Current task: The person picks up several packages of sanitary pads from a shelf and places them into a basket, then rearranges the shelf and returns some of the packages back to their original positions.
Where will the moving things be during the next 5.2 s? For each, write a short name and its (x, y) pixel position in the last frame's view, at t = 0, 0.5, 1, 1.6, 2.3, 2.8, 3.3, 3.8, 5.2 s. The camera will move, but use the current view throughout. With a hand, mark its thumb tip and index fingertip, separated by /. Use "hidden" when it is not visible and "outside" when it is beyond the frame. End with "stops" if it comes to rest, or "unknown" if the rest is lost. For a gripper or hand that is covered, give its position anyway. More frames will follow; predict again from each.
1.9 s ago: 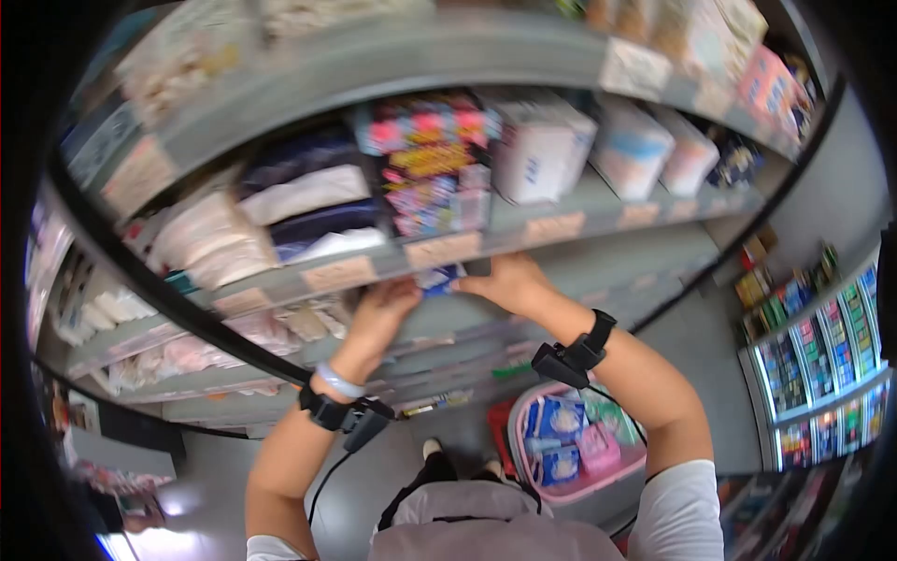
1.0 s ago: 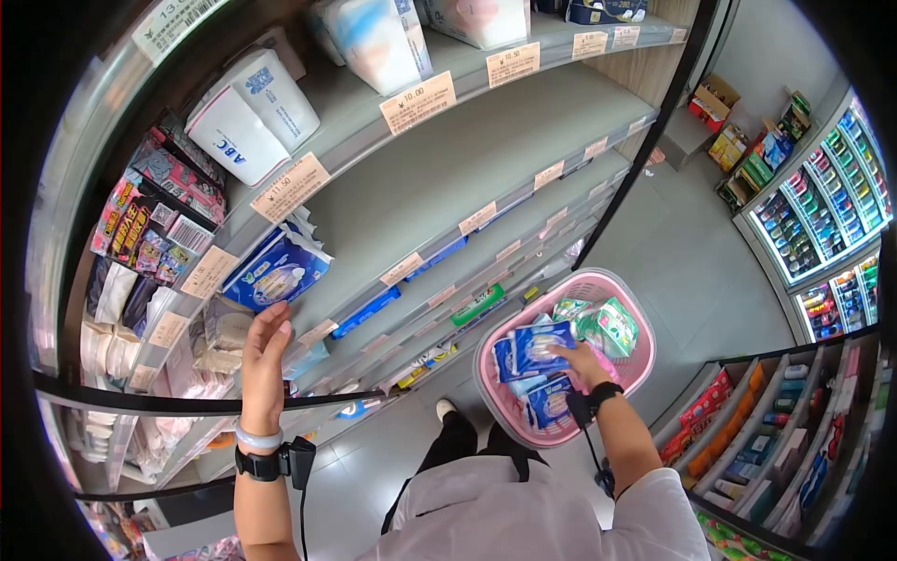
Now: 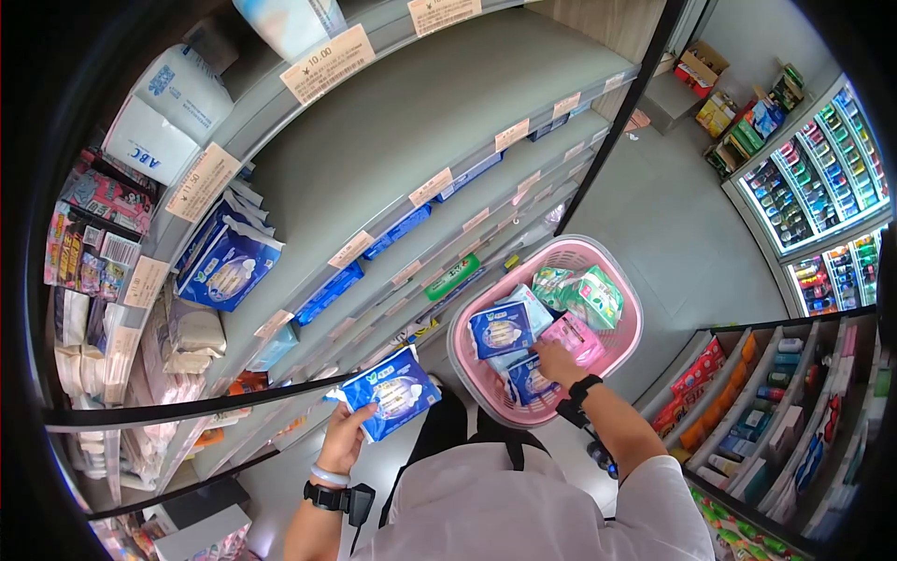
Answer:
blue sanitary pad pack: (390, 394) (383, 396) (387, 400) (383, 402) (313, 417) (210, 357) (216, 328) (222, 305) (232, 303)
blue sanitary pad pack: (502, 330) (502, 330) (503, 338) (500, 351) (256, 299) (244, 283) (245, 260) stops
left hand: (375, 408)/(373, 395) (367, 410)/(363, 395) (373, 415)/(370, 398) (368, 415)/(367, 395) (306, 440)/(299, 406) (212, 388)/(201, 362) (218, 349)/(203, 323) (222, 331)/(184, 311) (238, 333)/(190, 269)
right hand: (539, 365)/(535, 354) (542, 380)/(536, 364) (511, 335)/(504, 312) (506, 371)/(514, 333) (243, 327)/(190, 291) (182, 309)/(200, 269) (257, 340)/(221, 259) (258, 312)/(235, 236) (352, 290)/(344, 243)

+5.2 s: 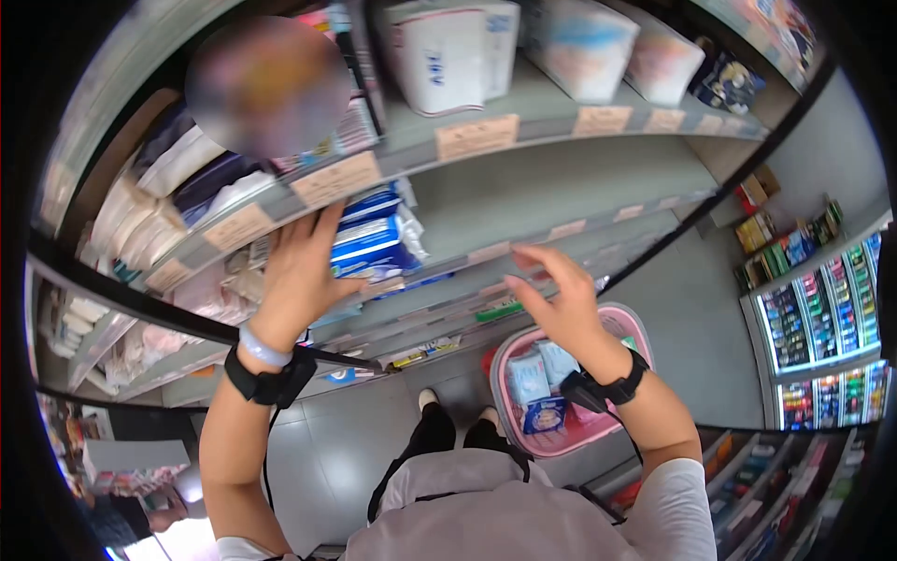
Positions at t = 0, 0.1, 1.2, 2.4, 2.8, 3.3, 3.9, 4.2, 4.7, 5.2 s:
blue sanitary pad pack: (370, 250) (376, 251) (358, 257) (348, 229) stops
blue sanitary pad pack: (544, 415) (544, 415) (556, 384) (324, 259) (329, 259) (340, 254) (332, 269) (321, 272) (328, 262) (354, 262)
left hand: (351, 281)/(341, 195) (354, 287)/(349, 195) (326, 294)/(316, 257) (331, 315)/(335, 305) (328, 305)/(330, 294) (340, 296)/(331, 293) (299, 228)/(302, 203) (305, 213)/(312, 205) (335, 301)/(300, 210) (348, 300)/(325, 205)
right hand: (510, 286)/(520, 246) (557, 312)/(563, 297) (573, 393)/(574, 369) (380, 259)/(364, 225) (377, 260)/(354, 228) (390, 262)/(361, 220) (374, 284)/(326, 218) (354, 281)/(327, 214) (354, 271)/(315, 207) (347, 238)/(379, 182)

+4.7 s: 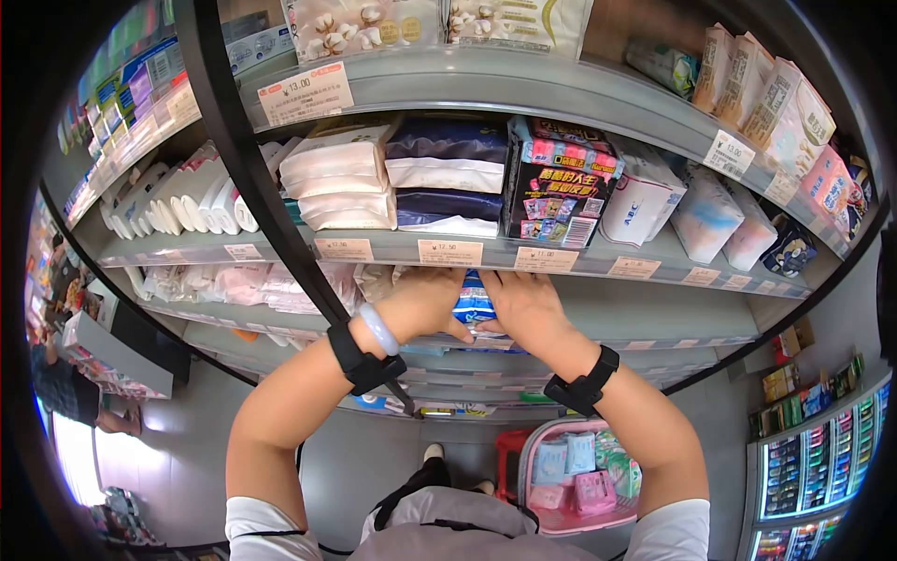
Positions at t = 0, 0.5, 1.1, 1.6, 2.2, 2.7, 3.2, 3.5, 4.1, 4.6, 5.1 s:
blue sanitary pad pack: (474, 306) (499, 315) (497, 310) (499, 311) (497, 304) (486, 317) stops
left hand: (464, 339)/(465, 254) (478, 342)/(494, 262) (489, 330)/(498, 255) (486, 345)/(510, 262) (499, 329)/(507, 262) (526, 407)/(537, 371) (508, 459)/(507, 443) (524, 448)/(525, 432) (532, 444)/(537, 429) (533, 457)/(525, 432) (531, 458)/(516, 435)
right hand: (485, 321)/(484, 259) (507, 296)/(533, 261) (530, 253)/(525, 247) (574, 273)/(562, 271) (612, 449)/(625, 431) (613, 484)/(625, 472) (581, 509)/(594, 498) (571, 515)/(582, 508) (553, 515)/(563, 509) (616, 511)/(620, 505) (636, 505)/(637, 508)

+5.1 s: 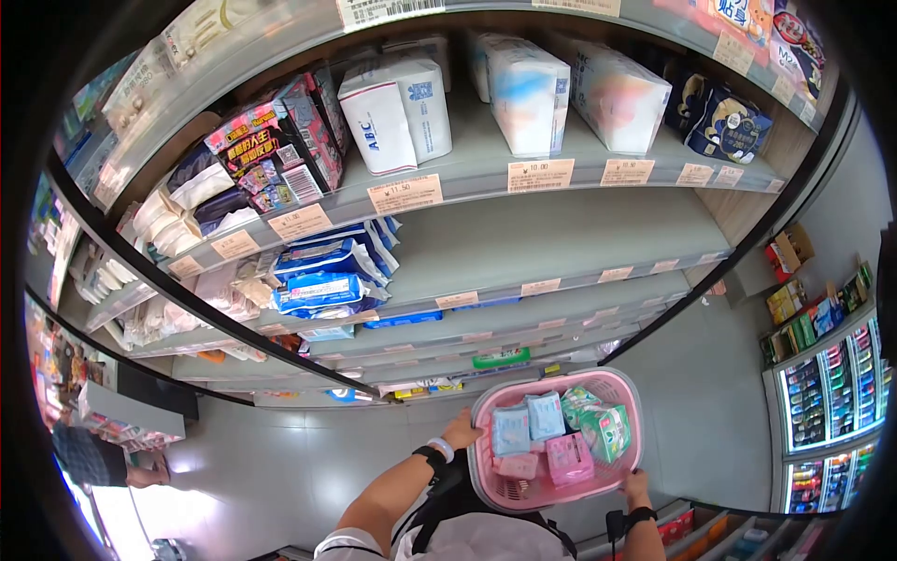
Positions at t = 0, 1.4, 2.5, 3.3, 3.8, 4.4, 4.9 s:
bright pink sanitary pad pack: (569, 459) (569, 459) (569, 459) (569, 459) (552, 456) (556, 460) (553, 475)
left hand: (483, 430)/(466, 406) (469, 430)/(458, 426) (440, 448)/(436, 439) (423, 436)/(419, 429) (446, 440)/(444, 431) (519, 448)/(518, 422) (543, 475)/(542, 441)
right hand: (623, 468)/(627, 470) (611, 470)/(617, 475) (560, 443)/(572, 427) (576, 442)/(583, 437) (552, 466)/(574, 459) (571, 474)/(581, 471) (577, 478)/(584, 474)

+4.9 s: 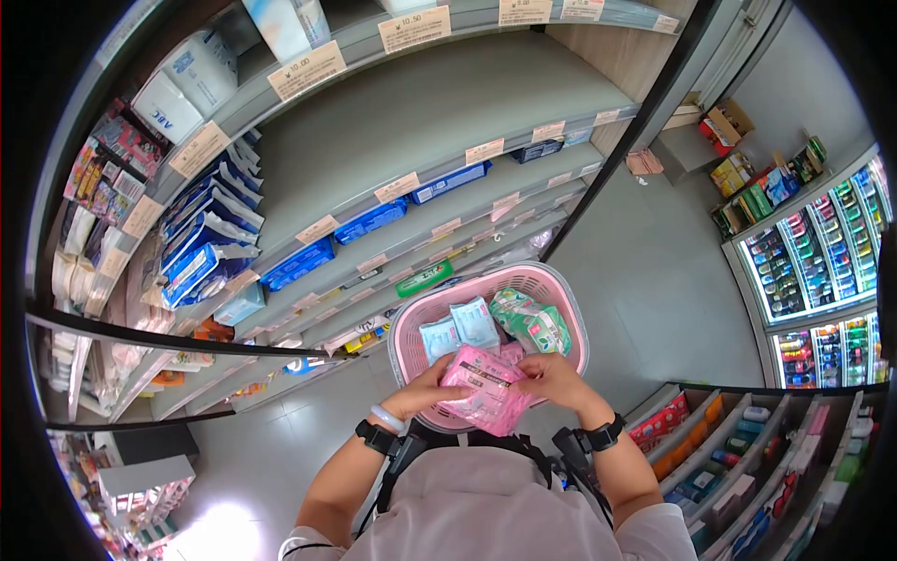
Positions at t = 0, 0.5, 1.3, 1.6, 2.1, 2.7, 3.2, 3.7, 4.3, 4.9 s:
bright pink sanitary pad pack: (485, 390) (468, 390) (352, 388) (330, 393) (330, 393) (338, 385) (341, 384) (338, 381) (345, 380) (474, 359)
left hand: (472, 393)/(468, 355) (449, 396)/(447, 357) (325, 391)/(340, 356) unknown
right hand: (513, 388)/(520, 382) (500, 380)/(497, 361) (376, 383)/(380, 375) (350, 388)/(357, 376) (350, 383)/(356, 371) (361, 372)/(368, 359) (359, 369)/(365, 359) (359, 366)/(366, 355) (366, 372)/(371, 364) (495, 360)/(496, 360)

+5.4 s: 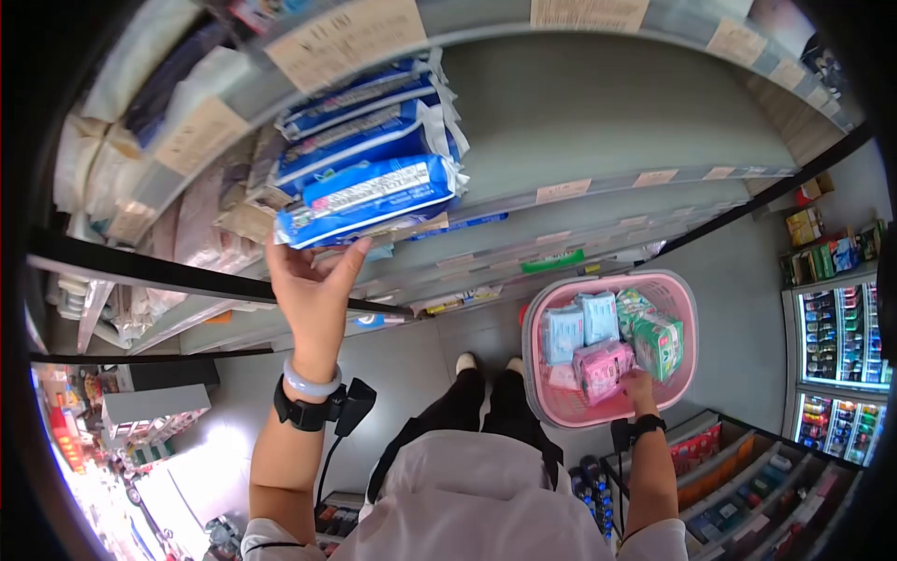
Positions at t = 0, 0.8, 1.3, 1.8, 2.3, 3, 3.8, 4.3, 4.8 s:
blue sanitary pad pack: (357, 146) (361, 163) (370, 175) hidden hidden (556, 128) (555, 99) stops
blue sanitary pad pack: (367, 199) (376, 214) (383, 209) (404, 198) (483, 172) (585, 155) (575, 155) (573, 165) (572, 166)
left hand: (363, 245)/(307, 209) (365, 246)/(295, 196) (372, 234)/(297, 188) (389, 214)/(329, 175) (460, 187)/(380, 145) (549, 171)/(480, 113) (338, 44)/(373, 41) outside (293, 126)/(333, 103)
right hand: (621, 379)/(619, 377) (457, 9)/(469, 15) (445, 4)/(455, 9) (492, 11)/(495, 16) outside (590, 25)/(581, 27) (701, 108)/(666, 84) (620, 208)/(641, 91) (595, 178)/(612, 90)

